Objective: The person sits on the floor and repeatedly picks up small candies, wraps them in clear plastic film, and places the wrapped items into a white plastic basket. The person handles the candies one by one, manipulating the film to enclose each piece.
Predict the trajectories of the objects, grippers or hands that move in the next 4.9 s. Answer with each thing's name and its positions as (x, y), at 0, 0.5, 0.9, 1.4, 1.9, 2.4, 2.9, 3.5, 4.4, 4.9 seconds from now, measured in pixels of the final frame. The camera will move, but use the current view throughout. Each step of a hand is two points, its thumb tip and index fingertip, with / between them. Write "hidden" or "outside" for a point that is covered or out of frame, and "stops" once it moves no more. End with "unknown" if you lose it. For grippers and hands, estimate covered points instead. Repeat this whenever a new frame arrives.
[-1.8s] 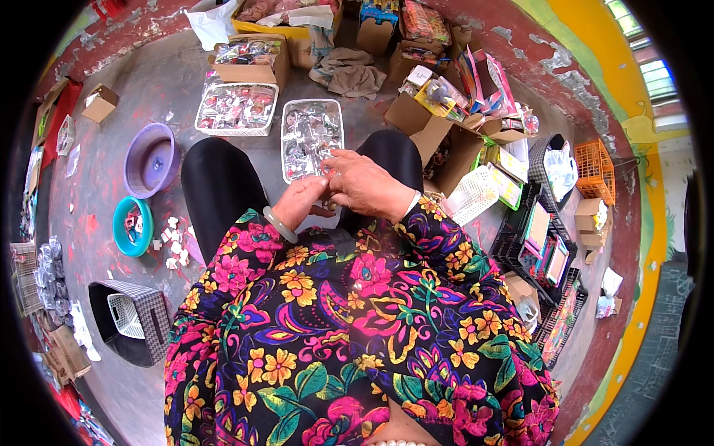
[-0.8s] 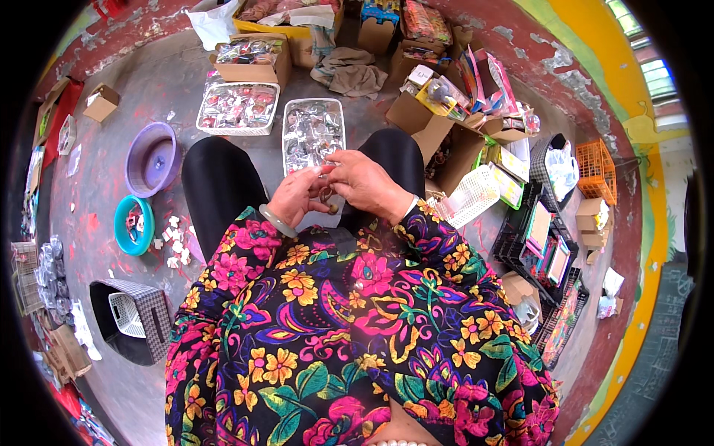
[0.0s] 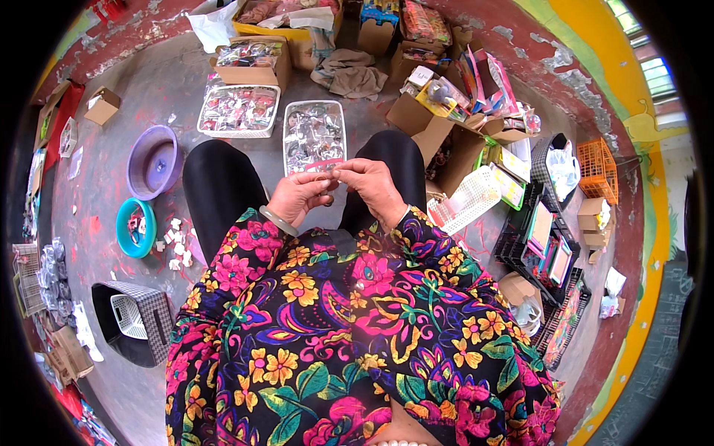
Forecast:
red paper strip: (322, 164) (319, 159) (319, 156) (311, 149) (309, 152) (314, 162) hidden hidden hidden hidden
left hand: (323, 181)/(331, 176) (317, 173)/(325, 172) (312, 170)/(323, 169) (301, 163)/(314, 161) (298, 164)/(311, 161) (307, 166)/(319, 163) (326, 183)/(338, 178) (327, 191)/(336, 180) stops
right hand: (338, 174)/(335, 172) (335, 178)/(336, 176) (336, 174)/(336, 173) (332, 184)/(329, 184) (333, 200)/(331, 196) (340, 177)/(336, 173) (332, 180)/(335, 178) stops

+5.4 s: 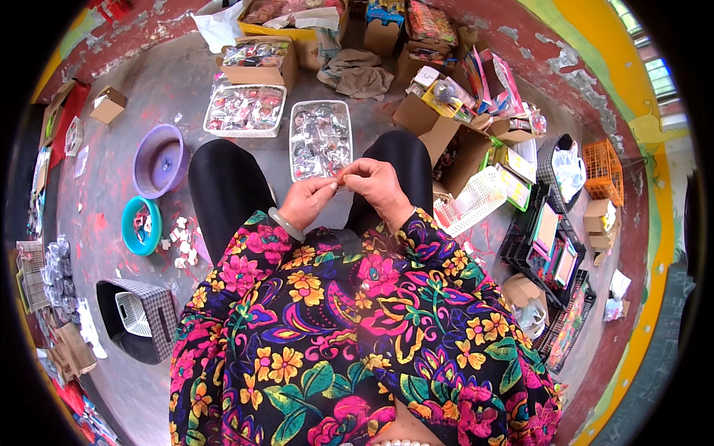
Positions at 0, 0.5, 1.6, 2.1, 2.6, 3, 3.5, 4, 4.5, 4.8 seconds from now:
clear plastic packet with beaded trinket: (332, 186) (314, 189) (315, 190) (317, 189) (331, 188) (313, 191) (315, 191) (317, 194) (325, 190) (337, 192)
red paper strip: (340, 178) (439, 173) hidden hidden hidden hidden hidden hidden hidden hidden
left hand: (333, 187)/(341, 184) (312, 174)/(323, 172) (304, 174)/(316, 173) (305, 176)/(316, 175) (300, 176)/(310, 176) (304, 175)/(315, 175) (306, 174)/(316, 174) (310, 173)/(320, 174) (311, 170)/(325, 170) (314, 172)/(332, 171)
right hand: (347, 177)/(344, 176) (460, 173)/(458, 168) (476, 255)/(479, 254) (478, 256)/(474, 266) (482, 259)/(474, 261) (489, 257)/(483, 258) (497, 258)/(485, 260) (485, 261)/(480, 262) (488, 203)/(482, 201) (365, 193)/(362, 177)

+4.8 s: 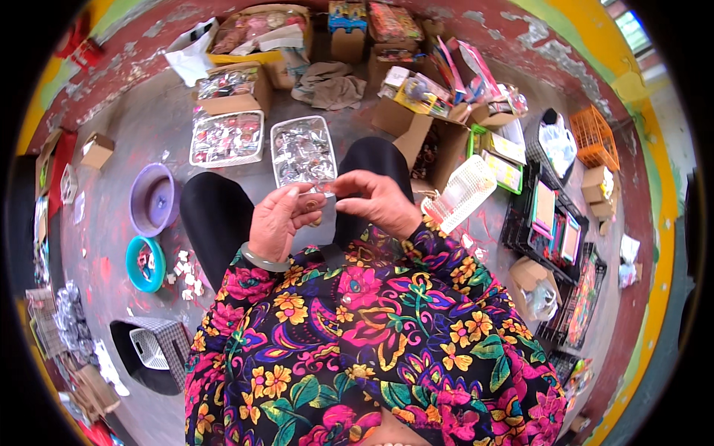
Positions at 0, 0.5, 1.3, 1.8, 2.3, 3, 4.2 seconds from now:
clear plastic packet with beaded trinket: (316, 205) (323, 209) (326, 211) (331, 215) (333, 221) (322, 209) (338, 217)
left hand: (290, 190)/(308, 185) (307, 195)/(318, 188) (308, 198)/(319, 194) (308, 199)/(321, 197) (299, 202)/(320, 196) (308, 198)/(317, 194) (329, 212)/(334, 197)
right hand: (343, 201)/(339, 187) (341, 192)/(337, 189) (339, 195)/(333, 190) (342, 197)/(335, 190) (346, 203)/(335, 200) (338, 195)/(331, 188) (339, 210)/(338, 205)

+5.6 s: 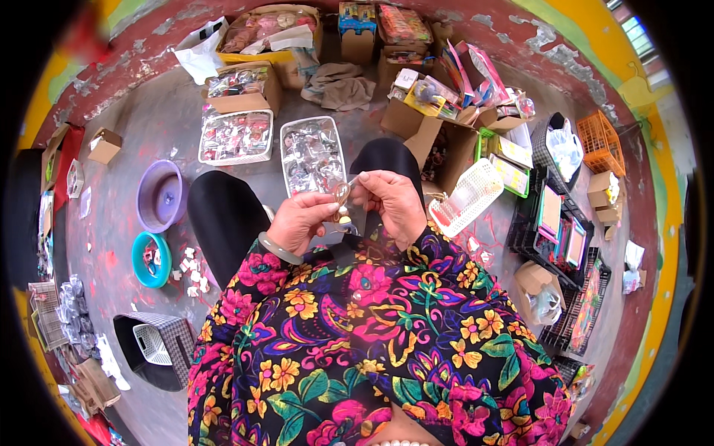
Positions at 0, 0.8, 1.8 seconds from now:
clear plastic packet with beaded trinket: (349, 206) (343, 204) (306, 172)
left hand: (332, 204)/(338, 199) (324, 191)/(335, 195) (300, 165)/(300, 163)
right hand: (367, 174)/(359, 179) (359, 184)/(354, 188) (379, 172)/(374, 161)

